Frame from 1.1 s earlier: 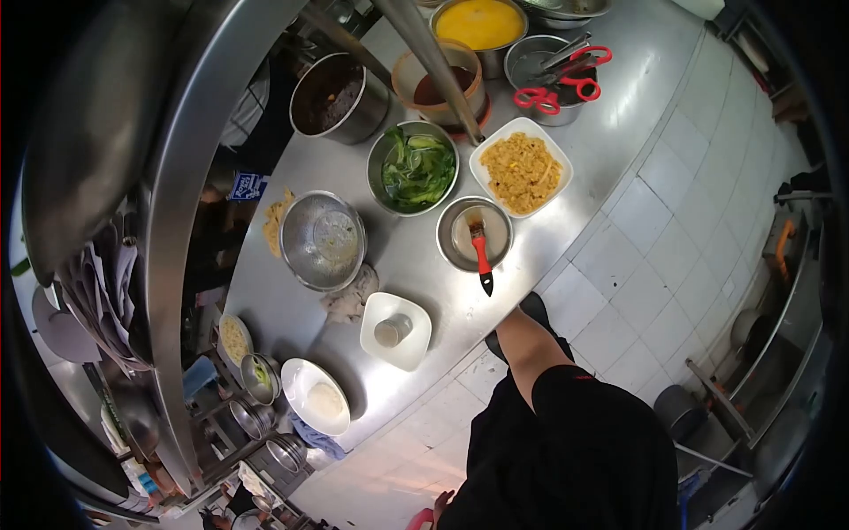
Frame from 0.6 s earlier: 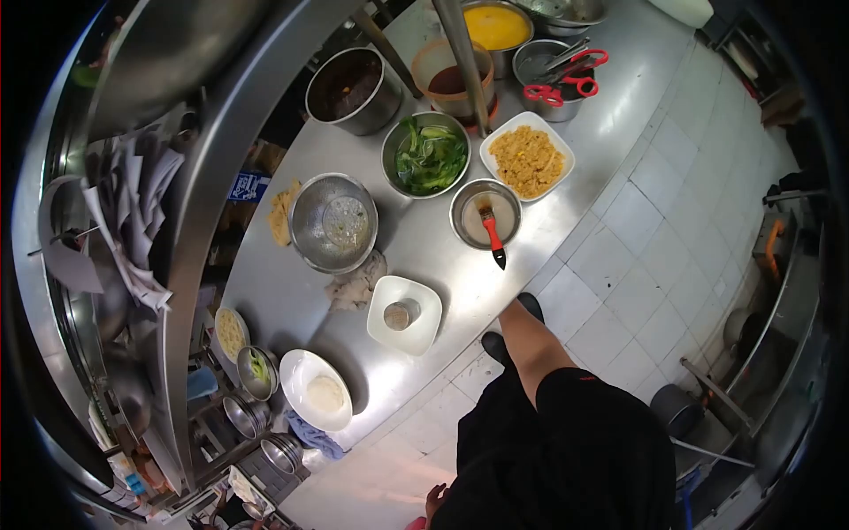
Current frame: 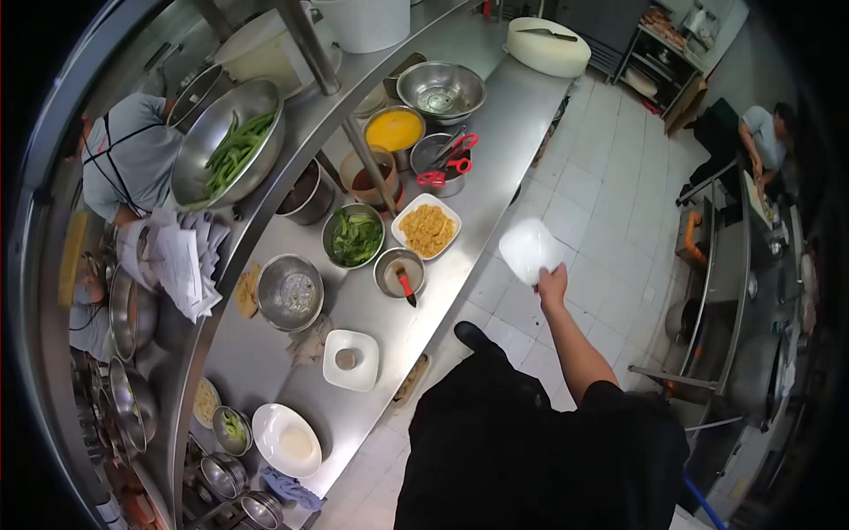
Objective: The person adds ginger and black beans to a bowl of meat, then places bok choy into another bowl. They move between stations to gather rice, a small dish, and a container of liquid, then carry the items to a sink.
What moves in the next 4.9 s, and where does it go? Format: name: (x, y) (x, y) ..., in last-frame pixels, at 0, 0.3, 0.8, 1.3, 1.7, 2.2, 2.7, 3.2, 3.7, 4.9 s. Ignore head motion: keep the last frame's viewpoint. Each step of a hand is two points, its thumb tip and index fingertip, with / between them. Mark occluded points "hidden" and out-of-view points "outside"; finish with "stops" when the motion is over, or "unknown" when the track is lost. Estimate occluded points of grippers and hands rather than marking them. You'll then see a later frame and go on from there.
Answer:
small white square dish: (529, 250) (504, 167) (519, 71) stops
left hand: (419, 481)/(416, 479) (433, 464)/(430, 463) (446, 458)/(443, 457) (461, 485)/(459, 482) outside outside (452, 466)/(453, 465) (469, 135)/(463, 139) (426, 120)/(421, 121) (375, 123)/(368, 124)
right hand: (538, 273)/(543, 270) (520, 178)/(522, 177) (516, 180)/(523, 171) (537, 330)/(542, 332) (488, 363)/(491, 355) (440, 361)/(434, 344) (567, 290)/(564, 284) (614, 253)/(613, 250) (645, 233)/(645, 232) (638, 213)/(637, 215)

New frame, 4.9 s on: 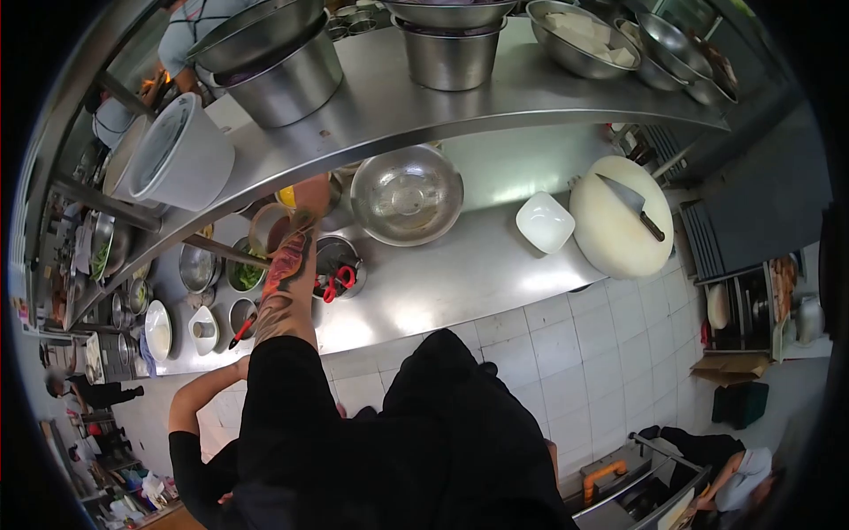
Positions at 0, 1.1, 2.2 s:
steel pot with thin yellowish liquid: hidden (436, 136) (661, 492)
left hand: (327, 181)/(321, 177) (416, 113)/(405, 107) (672, 472)/(674, 468)
right hand: (531, 441)/(531, 439) (505, 479)/(501, 478) outside/(637, 526)

